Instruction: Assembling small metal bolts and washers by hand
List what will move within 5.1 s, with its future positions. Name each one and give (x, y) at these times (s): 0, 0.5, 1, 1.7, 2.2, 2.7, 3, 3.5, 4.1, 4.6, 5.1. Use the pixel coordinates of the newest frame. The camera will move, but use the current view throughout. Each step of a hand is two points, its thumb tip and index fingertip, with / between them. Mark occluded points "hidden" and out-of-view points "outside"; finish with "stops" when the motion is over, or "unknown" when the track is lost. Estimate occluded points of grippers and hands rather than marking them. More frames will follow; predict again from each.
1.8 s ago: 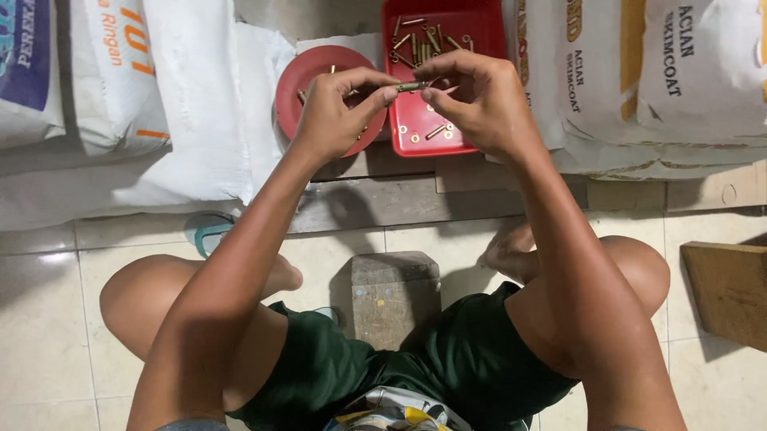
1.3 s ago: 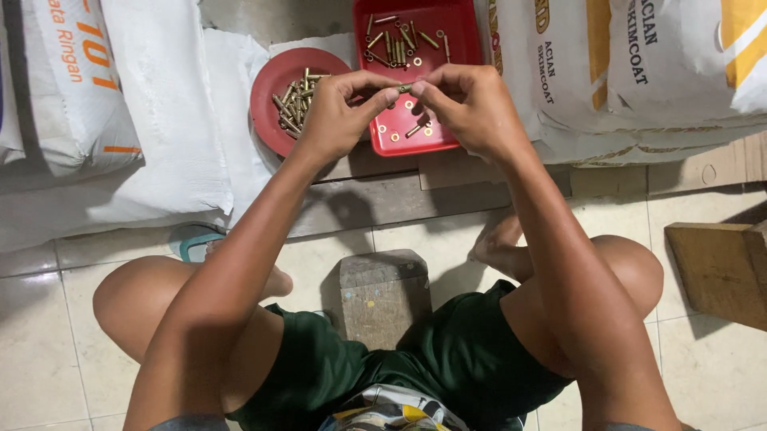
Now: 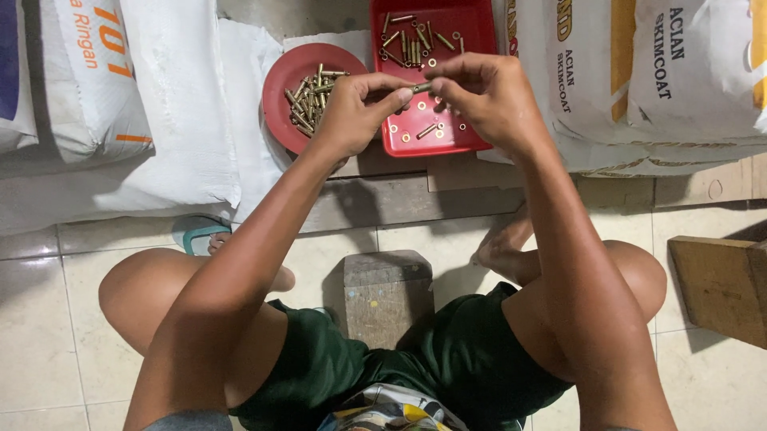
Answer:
brass sleeve anchor bolt: (421, 87) (423, 83) (424, 83) (398, 62) (371, 77) (359, 87) (354, 84) (350, 68) (401, 48) (415, 46) (395, 100)
left hand: (409, 99)/(411, 89) (409, 94)/(413, 85) (407, 93)/(413, 84) (382, 73)/(391, 73) (360, 86)/(380, 84) (358, 89)/(372, 85) (350, 85)/(361, 84) (345, 62)/(364, 65) (402, 62)/(424, 59) (413, 67)/(433, 72) (414, 82)/(420, 92)
right hand: (435, 90)/(430, 77) (437, 74)/(429, 73) (438, 65)/(441, 91) (439, 75)/(439, 68) (414, 122)/(411, 109) (402, 133)/(397, 125) (383, 134)/(385, 126) (407, 78)/(402, 68) (413, 100)/(407, 87) (412, 97)/(410, 81) (404, 104)/(400, 92)

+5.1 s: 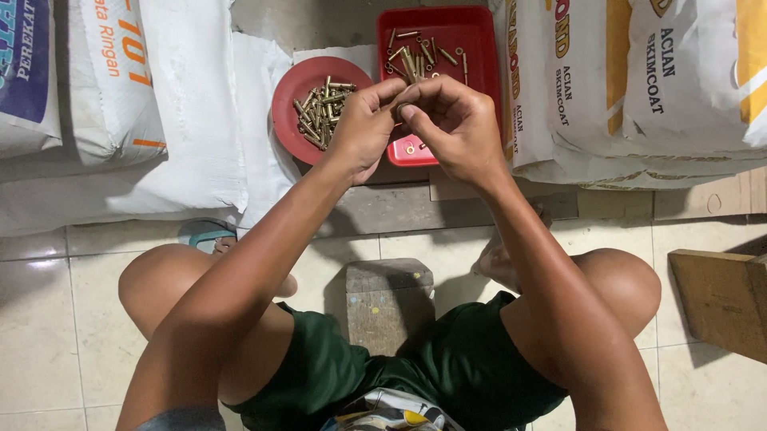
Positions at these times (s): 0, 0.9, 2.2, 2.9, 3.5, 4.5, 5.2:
brass sleeve anchor bolt: (398, 110) (429, 88) (424, 76) (385, 65) (394, 77) (413, 92) (417, 89)
small brass washer: hidden (441, 77) (433, 67) (392, 54) (404, 67) (422, 83) (427, 81)
left hand: (416, 93)/(422, 103) (417, 106)/(423, 85) (411, 100)/(419, 76) (379, 87)/(381, 69) (381, 93)/(384, 79) (400, 112)/(405, 94) (402, 107)/(408, 89)
right hand: (406, 114)/(403, 102) (451, 75)/(450, 67) (430, 81)/(438, 63) (419, 118)/(419, 107) (437, 52)/(432, 36) (432, 94)/(433, 77) (437, 89)/(434, 71)

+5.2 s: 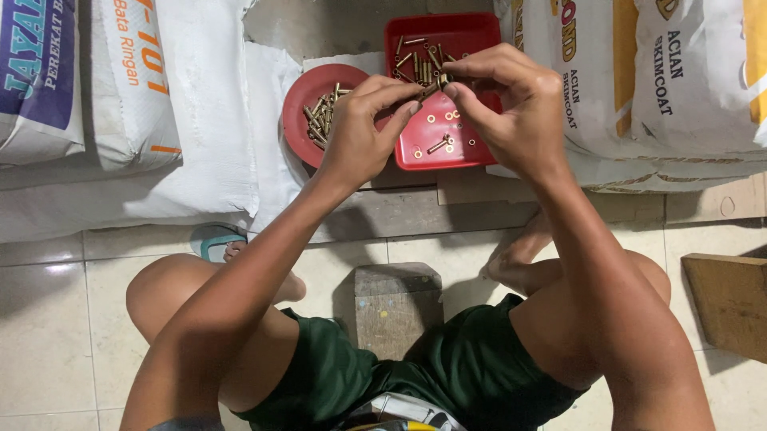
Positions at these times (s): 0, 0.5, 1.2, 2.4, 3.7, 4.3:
brass sleeve anchor bolt: (429, 90) (433, 94) (435, 101) (431, 103) (376, 85) (330, 111)
small brass washer: (440, 81) (444, 88) (447, 95) (447, 96) (393, 78) hidden
small brass hex nut: (445, 79) (450, 86) (452, 92) (450, 95) hidden hidden
left hand: (414, 108)/(420, 90) (418, 111)/(423, 92) (422, 116)/(428, 100) (418, 117)/(422, 103) (365, 98)/(364, 86) (319, 124)/(325, 115)
right hand: (450, 90)/(447, 72) (462, 96)/(453, 73) (458, 85)/(459, 66) (460, 104)/(453, 85) (396, 89)/(388, 56) (340, 109)/(351, 124)

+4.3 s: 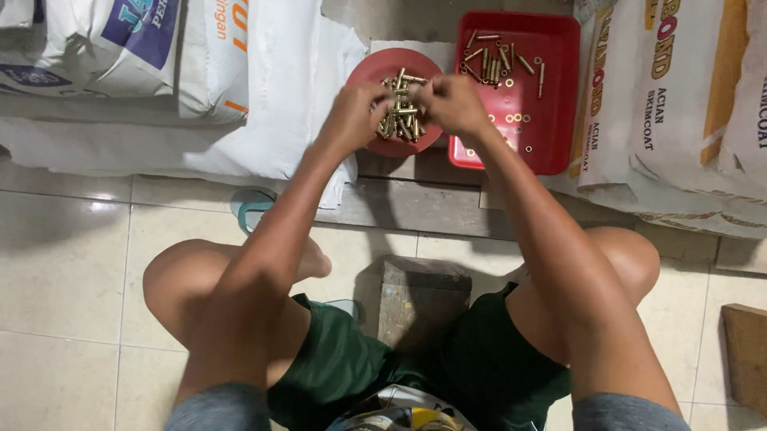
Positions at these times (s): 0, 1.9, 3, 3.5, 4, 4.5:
brass sleeve anchor bolt: (541, 79) (523, 66) (549, 10) (529, 19) (543, 52) (527, 79)
left hand: (388, 104)/(395, 96) (479, 101)/(488, 85) (518, 10)/(530, 1) (563, 27)/(569, 6) (553, 51)/(556, 79) (529, 98)/(521, 107)
right hand: (412, 92)/(420, 109) (519, 82)/(526, 81) (640, 3)/outside (545, 73)/outside (533, 96)/outside (533, 105)/(547, 48)

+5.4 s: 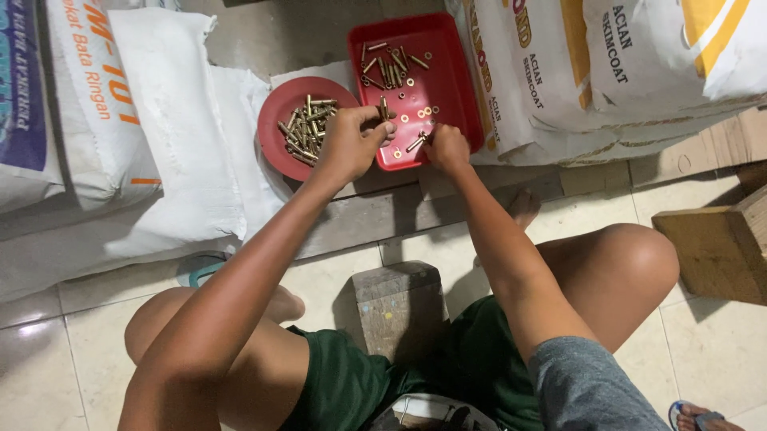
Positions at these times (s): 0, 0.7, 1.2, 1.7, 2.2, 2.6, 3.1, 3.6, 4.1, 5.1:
brass sleeve anchor bolt: (383, 110) (400, 86) (408, 95) (405, 97) (407, 100) (405, 98) (412, 89) (401, 94) (401, 97) (427, 90)
left hand: (393, 129)/(397, 124) (399, 108)/(401, 91) (397, 115)/(411, 91) (398, 116)/(406, 100) (400, 116)/(415, 97) (398, 115)/(411, 95) (404, 110)/(404, 88) (347, 58)/(406, 64) (374, 64)/(409, 57) (420, 110)/(426, 86)
right hand: (426, 151)/(436, 139) (452, 94)/(444, 85) (428, 91)/(423, 80) (425, 95)/(416, 83) (422, 94)/(421, 84) (420, 98)/(416, 81) (430, 80)/(425, 69) (422, 84)/(415, 72) (417, 94)/(414, 82) (443, 77)/(443, 70)

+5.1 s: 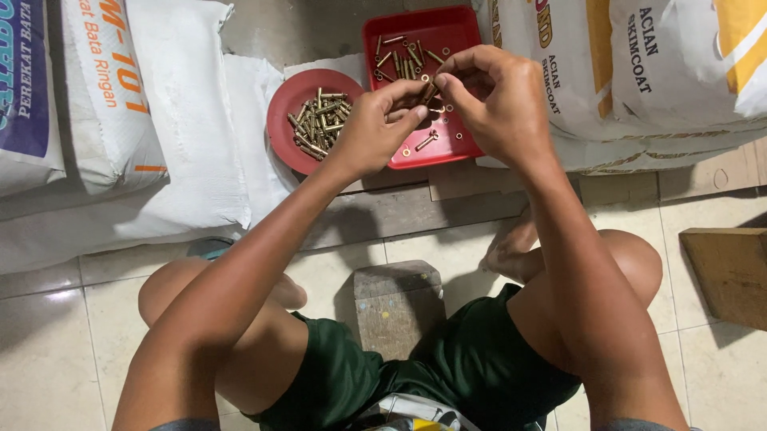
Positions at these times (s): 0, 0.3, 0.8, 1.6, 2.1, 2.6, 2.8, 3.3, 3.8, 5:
brass sleeve anchor bolt: (429, 92) (426, 93) (406, 86) (397, 97) (406, 90) (403, 99) (405, 97) (409, 96) (404, 89) (379, 83)
small brass washer: hidden hidden (407, 76) (405, 88) (422, 81) (414, 92) (417, 91) (420, 91) (413, 80) (393, 76)
small brass hex nut: hidden hidden hidden (470, 52) (424, 80) (419, 90) (421, 90) hidden hidden hidden
left hand: (421, 112)/(429, 87) (414, 115)/(425, 90) (406, 107)/(410, 92) (392, 117)/(395, 102) (389, 117)/(395, 101) (389, 115)/(394, 102) (388, 115)/(393, 103) (392, 116)/(398, 103) (391, 109)/(398, 95) (360, 104)/(366, 87)
right hand: (445, 81)/(446, 73) (444, 83)/(444, 73) (456, 73)/(455, 60) (476, 62)/(476, 50) (432, 98)/(423, 81) (432, 100)/(419, 82) (430, 98)/(423, 81) (433, 102)/(424, 78) (419, 87)/(414, 75) (366, 126)/(374, 121)

